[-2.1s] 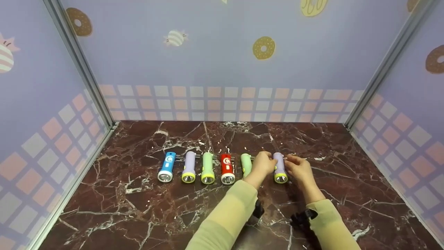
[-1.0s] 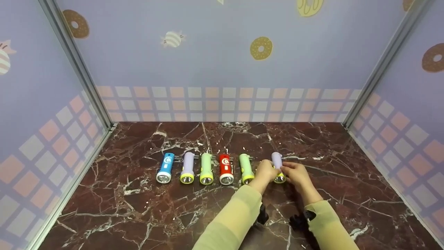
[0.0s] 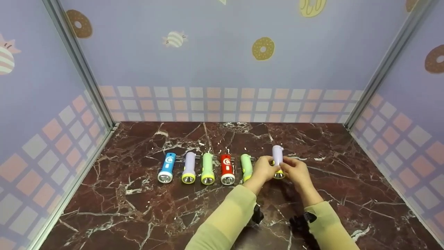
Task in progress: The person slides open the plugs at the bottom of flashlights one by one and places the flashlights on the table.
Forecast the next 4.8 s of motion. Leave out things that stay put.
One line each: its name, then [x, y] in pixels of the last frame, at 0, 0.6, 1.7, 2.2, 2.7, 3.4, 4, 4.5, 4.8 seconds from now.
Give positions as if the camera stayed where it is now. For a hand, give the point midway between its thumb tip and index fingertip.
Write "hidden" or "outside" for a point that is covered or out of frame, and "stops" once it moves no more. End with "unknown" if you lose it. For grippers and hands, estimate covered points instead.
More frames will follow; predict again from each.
purple flashlight with yellow rim: [278, 162] [276, 158] [262, 155] [254, 155] [249, 156] [249, 158] stops
left hand: [275, 163] [273, 158] [257, 155] [249, 156] [244, 158] stops
right hand: [279, 158] [277, 155] [263, 152] [255, 153] [250, 155] stops

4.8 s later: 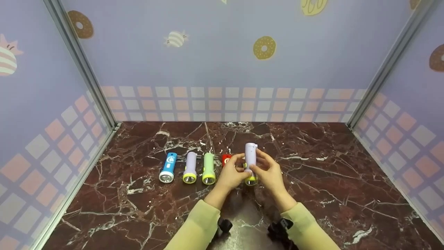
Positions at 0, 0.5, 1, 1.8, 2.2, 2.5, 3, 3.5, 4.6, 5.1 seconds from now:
purple flashlight with yellow rim: [250, 161] [247, 164] [243, 166] [238, 170] stops
left hand: [246, 161] [240, 156] [234, 151] [234, 151] stops
right hand: [251, 155] [248, 157] [243, 159] [238, 163] stops

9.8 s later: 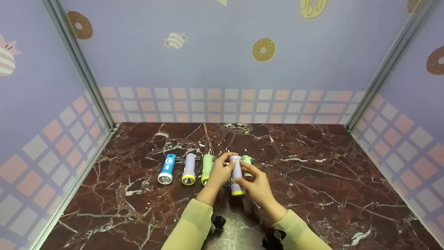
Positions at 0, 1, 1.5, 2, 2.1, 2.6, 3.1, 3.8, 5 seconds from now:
purple flashlight with yellow rim: [237, 175] [239, 172] [242, 170] [241, 170] [241, 170] [237, 166] [237, 166] [242, 163] [258, 158]
left hand: [234, 156] [234, 153] [237, 155] [236, 156] [236, 156] [231, 152] [231, 152] [236, 148] [252, 145]
right hand: [236, 168] [240, 164] [242, 163] [241, 163] [241, 163] [238, 164] [238, 164] [243, 161] [259, 157]

